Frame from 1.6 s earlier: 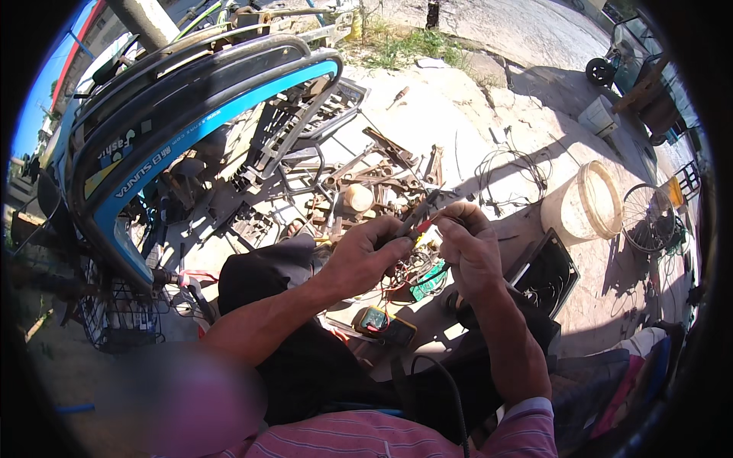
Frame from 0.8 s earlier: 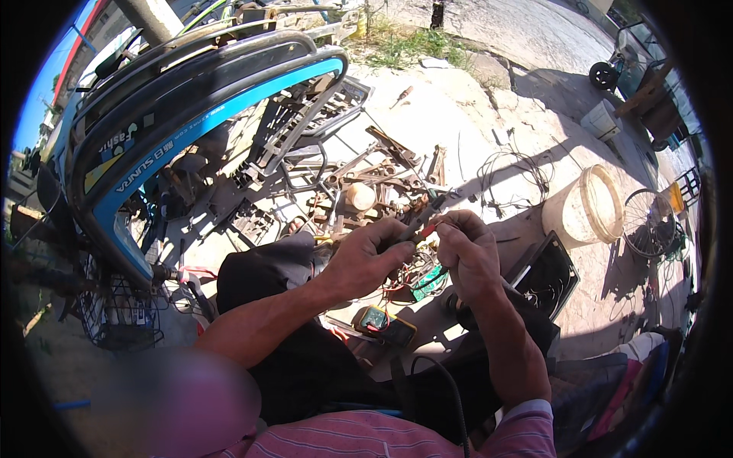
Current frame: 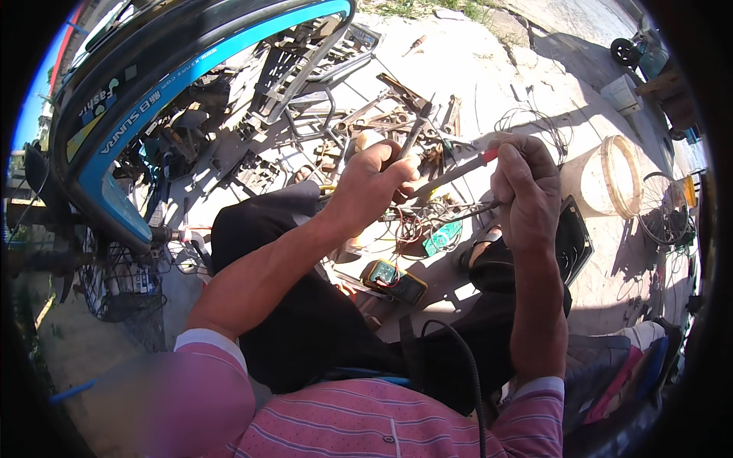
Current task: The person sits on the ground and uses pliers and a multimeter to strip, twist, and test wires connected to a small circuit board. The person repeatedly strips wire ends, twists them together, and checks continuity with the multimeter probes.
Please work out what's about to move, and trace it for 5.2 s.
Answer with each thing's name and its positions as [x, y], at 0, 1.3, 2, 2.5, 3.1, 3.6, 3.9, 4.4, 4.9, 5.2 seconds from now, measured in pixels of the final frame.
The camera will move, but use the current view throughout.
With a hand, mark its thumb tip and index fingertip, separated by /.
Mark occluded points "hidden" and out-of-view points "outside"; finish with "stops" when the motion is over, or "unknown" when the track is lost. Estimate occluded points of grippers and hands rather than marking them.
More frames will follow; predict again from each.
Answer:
red multimeter probe: [489, 156] hidden [495, 149] hidden hidden [451, 220] hidden hidden hidden hidden
black multimeter probe: [408, 147] [436, 149] [394, 173] [391, 136] [411, 224] [424, 255] [415, 200] [397, 181] [385, 201] [385, 204]
gray power cord with plug: [456, 214] [502, 136] [448, 191] [404, 181] [447, 165] [458, 169] [467, 176] [451, 188] [425, 204] [419, 209]
left hand: [416, 165]/[411, 174] [424, 182]/[445, 176] [396, 191]/[404, 187] [399, 153]/[416, 160] [414, 238]/[427, 225] [425, 266]/[439, 254] [401, 211]/[420, 187] [364, 194]/[381, 176] [355, 210]/[375, 195] [355, 215]/[370, 200]
right hand: [506, 151]/[500, 144] [502, 170]/[494, 172] [495, 176]/[490, 177] [392, 265]/[396, 257] [467, 195]/[462, 203] [460, 201]/[459, 206] [453, 217]/[458, 206] [445, 224]/[449, 214] [429, 235]/[433, 226] [427, 241]/[428, 232]

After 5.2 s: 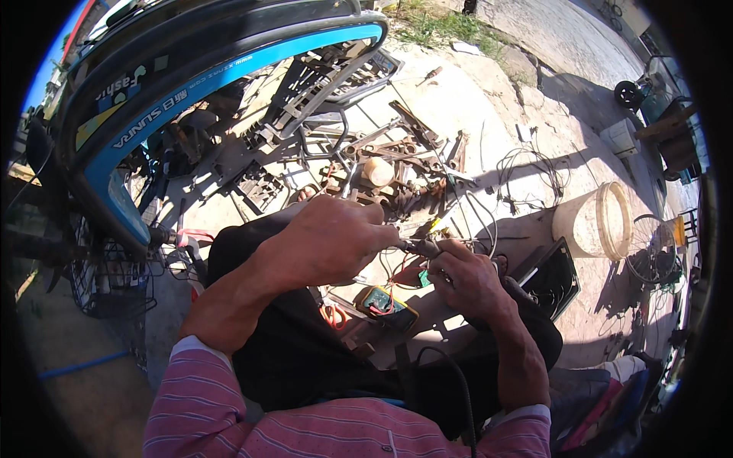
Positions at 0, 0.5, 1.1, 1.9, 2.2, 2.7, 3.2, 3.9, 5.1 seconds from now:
black multimeter probe: [405, 244] [397, 239] [397, 240] [393, 223] [396, 226] [399, 230] [394, 234] [378, 188] [402, 236]
left hand: [376, 252]/[392, 239] [381, 235]/[385, 225] [385, 236]/[373, 226] [371, 222]/[372, 210] [377, 226]/[375, 214] [387, 229]/[377, 219] [389, 232]/[377, 223] [377, 196]/[367, 189] [396, 238]/[385, 230]

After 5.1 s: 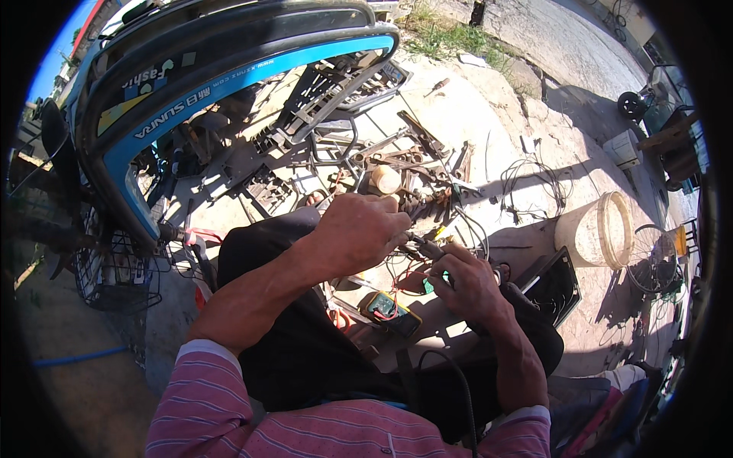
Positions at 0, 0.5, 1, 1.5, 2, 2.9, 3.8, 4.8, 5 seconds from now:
red multimeter probe: hidden hidden hidden [442, 273] [448, 265] [459, 250] [455, 247] [453, 252] [451, 253]
black multimeter probe: [411, 237] [410, 232] [391, 203] [431, 217] [444, 236] [441, 240] stops
gray power cord with plug: [432, 250] [433, 246] [454, 231] [464, 223] [479, 217] [476, 221] stops
left hand: [405, 239]/[395, 231] [403, 234]/[394, 224] [395, 213]/[388, 205] [427, 229]/[422, 218] [446, 261]/[442, 251] [451, 261]/[446, 252] [449, 256]/[446, 249] [441, 260]/[435, 249] [441, 260]/[434, 249]
right hand: [435, 281]/[439, 276] [437, 276]/[441, 268] [446, 263]/[451, 256] [449, 257]/[453, 254] [459, 249]/[460, 247] [468, 246]/[458, 247] [461, 252]/[457, 247] stops

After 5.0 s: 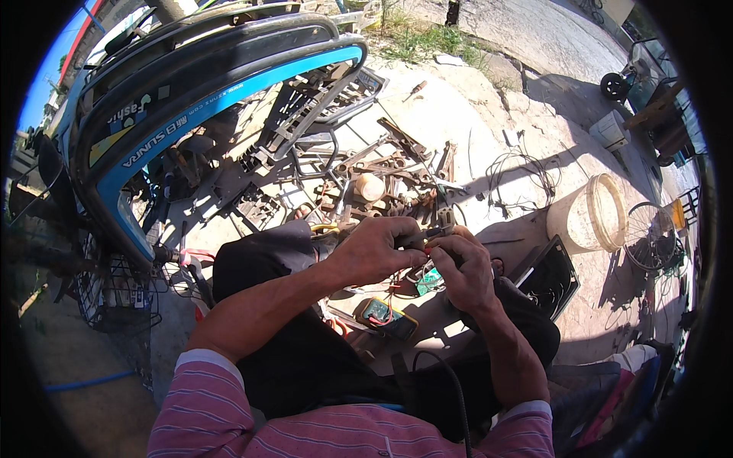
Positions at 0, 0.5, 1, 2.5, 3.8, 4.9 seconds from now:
red multimeter probe: [428, 252] [410, 261] [399, 269] [399, 258] hidden [382, 203]
black multimeter probe: [413, 238] [408, 230] [395, 226] [390, 242] [345, 206] [370, 216]
gray power cord with plug: [446, 221] [440, 230] [421, 234] [407, 246] [440, 239] [448, 234]
left hand: [419, 259]/[412, 250] [416, 243]/[409, 234] [390, 230]/[382, 222] [384, 244]/[371, 236] [358, 211]/[352, 201] [386, 229]/[365, 225]
right hand: [436, 252]/[433, 244] [432, 256]/[431, 247] [425, 260]/[423, 251] [417, 270]/[418, 265] [430, 262]/[430, 256] [433, 255]/[427, 260]

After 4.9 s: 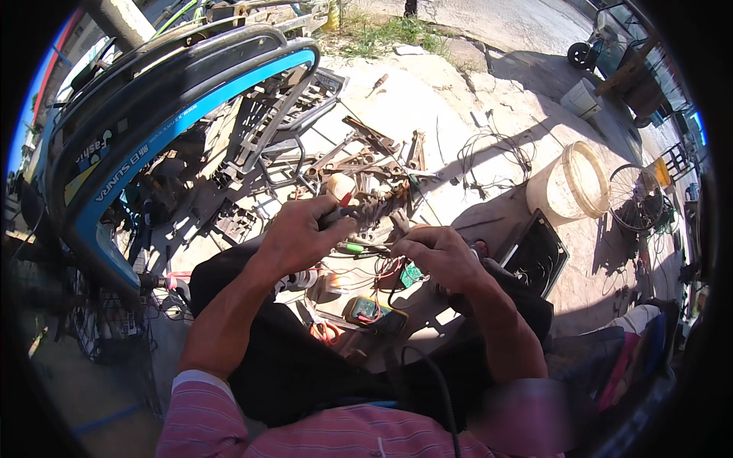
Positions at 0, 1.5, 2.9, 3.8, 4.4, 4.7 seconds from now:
red multimeter probe: [344, 202] [354, 222] [250, 131] [283, 152] [306, 150] [309, 151]
black multimeter probe: [333, 216] [338, 227] [252, 150] [280, 170] [303, 168] [307, 167]
gray power cord with plug: [401, 223] [539, 135] [497, 160] stops
green circuit board: [410, 275] [410, 275] [410, 275] [410, 275] [402, 265] [360, 262]
black circuit board cable: hidden hidden [404, 303] [404, 291] [416, 233] [412, 195]
left hand: [350, 226]/[330, 226] [356, 235]/[333, 233] [272, 158]/[265, 159] [295, 180]/[288, 181] [314, 181]/[303, 183] [321, 180]/[307, 186]
right hand: [403, 247]/[399, 252] [542, 142]/[539, 144] [405, 306]/[409, 301] [402, 296]/[408, 284] [415, 230]/[416, 228] [441, 175]/[438, 176]

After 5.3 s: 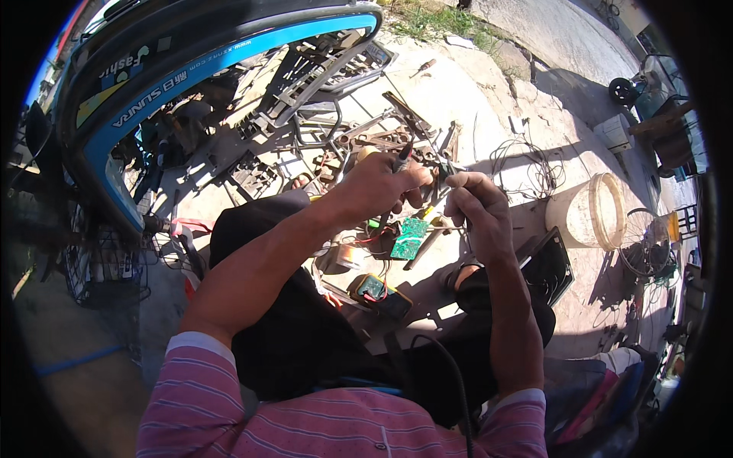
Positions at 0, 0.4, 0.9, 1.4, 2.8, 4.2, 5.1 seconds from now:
red multimeter probe: [400, 124] [414, 131] [412, 151] [409, 174] [423, 194] [372, 228] [369, 231]
black multimeter probe: [402, 157] [399, 136] [340, 118] [387, 173] [408, 195] [363, 230] hidden
green circuit board: [409, 239] [423, 226] [439, 238] [423, 247] [411, 239] stops
black circuit board cable: [456, 227] [450, 163] [413, 135] [396, 261] [425, 279] [453, 262] [454, 226]
left hand: [424, 172]/[423, 187] [425, 147]/[434, 162] [341, 92]/[367, 104] [420, 200]/[421, 197] [427, 218]/[425, 216] [371, 240]/[367, 235] [365, 255]/[356, 253]
right hand: [460, 190]/[449, 186] [416, 254]/[409, 249] [391, 253]/[382, 247] [443, 193]/[430, 195] [441, 215]/[431, 232] [468, 209]/[461, 207] [476, 194]/[473, 191]

